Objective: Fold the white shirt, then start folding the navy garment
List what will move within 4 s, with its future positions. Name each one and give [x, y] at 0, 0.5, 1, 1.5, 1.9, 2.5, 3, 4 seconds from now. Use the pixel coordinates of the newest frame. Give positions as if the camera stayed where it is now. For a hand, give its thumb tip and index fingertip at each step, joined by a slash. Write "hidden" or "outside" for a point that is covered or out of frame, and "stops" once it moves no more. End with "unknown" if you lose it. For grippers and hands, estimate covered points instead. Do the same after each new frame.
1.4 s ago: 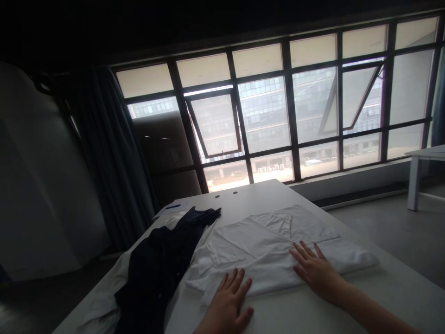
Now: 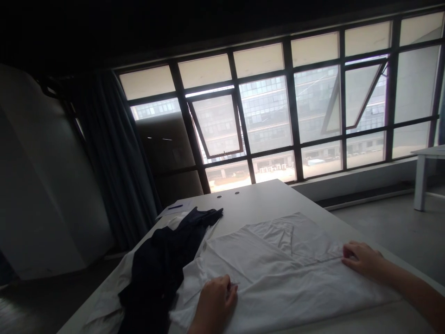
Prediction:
white shirt: [278, 274] [276, 273] [275, 271] [275, 270] [275, 267] stops
left hand: [233, 286]/[232, 292] [237, 289]/[234, 297] [232, 283]/[233, 294] [230, 284]/[230, 287] [253, 298]/[258, 284] [282, 271]/[282, 260] [275, 268]/[272, 270] [267, 263]/[264, 266]
right hand: [344, 259]/[347, 259] [342, 252]/[345, 256] [341, 247]/[342, 252] [340, 245]/[343, 250] [340, 245]/[343, 250] [344, 247]/[342, 247] [346, 249]/[350, 256] [348, 247]/[350, 256]

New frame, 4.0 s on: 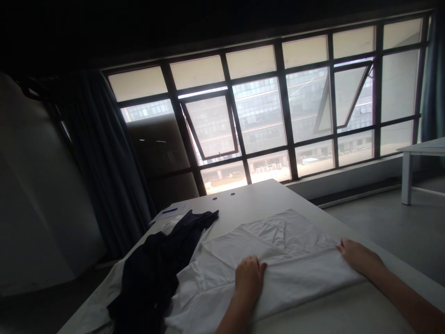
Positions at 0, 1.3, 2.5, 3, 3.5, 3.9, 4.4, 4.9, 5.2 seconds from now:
left hand: [262, 263]/[259, 267] [302, 303]/[293, 272] [300, 293]/[288, 263] [301, 295]/[289, 265] [268, 313]/[263, 278] [212, 317]/[209, 296] [187, 306]/[189, 315] [200, 311]/[199, 322] [198, 310]/[194, 328]
right hand: [340, 244]/[342, 252] [338, 243]/[342, 251] [294, 280]/[283, 262] [304, 258]/[300, 237] [312, 251]/[309, 237] [312, 252]/[310, 238] [312, 252]/[310, 238] [319, 250]/[319, 237] [322, 251]/[320, 238]

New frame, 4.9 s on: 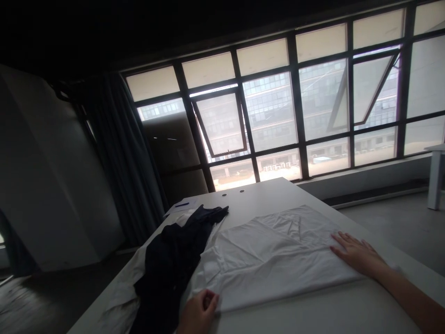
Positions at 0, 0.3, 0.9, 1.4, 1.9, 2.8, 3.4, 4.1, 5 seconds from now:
left hand: [216, 293]/[216, 303] [214, 293]/[211, 308] [213, 295]/[212, 311] [210, 294]/[212, 307] [214, 302]/[214, 313] [201, 291]/[208, 287] [219, 311]/[232, 294] [258, 286]/[269, 278] [247, 280]/[246, 261]

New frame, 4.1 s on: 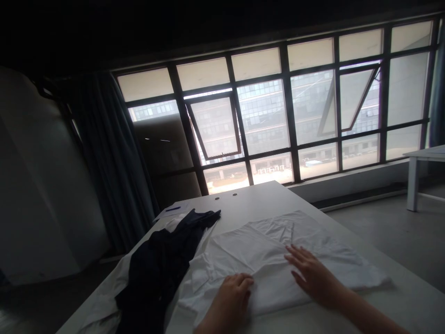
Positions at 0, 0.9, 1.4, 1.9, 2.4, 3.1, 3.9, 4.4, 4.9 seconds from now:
white shirt: [273, 263] [275, 261] [278, 290] [278, 290] [276, 288] [275, 296] [281, 299] [280, 296] [278, 293]
left hand: [245, 295]/[257, 285] [236, 289]/[235, 268] [205, 322]/[207, 322] unknown
right hand: [297, 272]/[284, 256] [315, 259]/[312, 246] [331, 270]/[347, 279] [318, 237]/[315, 231] [314, 228]/[313, 230] [334, 249]/[332, 250] unknown

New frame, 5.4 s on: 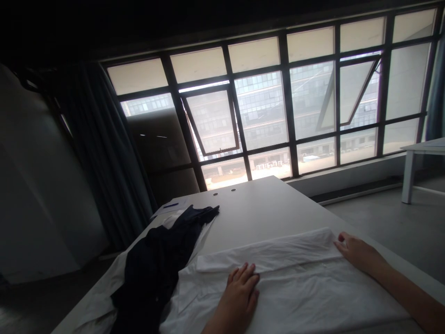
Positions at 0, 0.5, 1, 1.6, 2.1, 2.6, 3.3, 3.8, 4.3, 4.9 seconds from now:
white shirt: [278, 288] [278, 287] [279, 287] [279, 287] [279, 288] [279, 289] [279, 290] [278, 290] [279, 299] [280, 299]
left hand: [256, 293]/[263, 277] [255, 294]/[262, 277] [255, 294]/[262, 280] [257, 293]/[261, 279] [255, 296]/[258, 274] [258, 294]/[261, 274] [260, 294]/[263, 275] [260, 295]/[262, 275] [273, 324]/[266, 301] [254, 281]/[252, 266]
right hand: [336, 241]/[339, 242] [336, 237]/[333, 233] [337, 241]/[334, 237] [340, 243]/[336, 239] unknown

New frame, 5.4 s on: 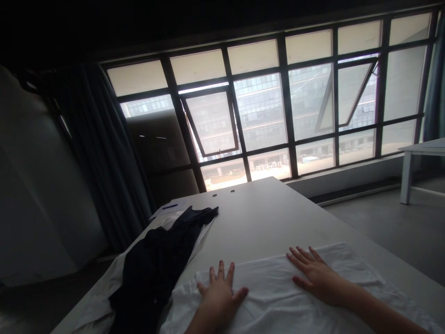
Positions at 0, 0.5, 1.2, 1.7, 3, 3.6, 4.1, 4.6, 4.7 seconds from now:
left hand: [246, 289]/[234, 264] [229, 279]/[217, 262] [238, 292]/[221, 265] [257, 295]/[265, 271] [269, 325]/[259, 276] [270, 325]/[259, 276] [270, 325]/[258, 277] [271, 322]/[259, 276] [271, 321]/[259, 276]
right hand: [295, 278]/[285, 255] [299, 274]/[289, 253] [312, 264]/[307, 246] [296, 270]/[287, 250] [281, 281]/[278, 265] [267, 297]/[260, 270] [306, 259]/[304, 258] [285, 280]/[279, 257] [278, 298]/[269, 270]

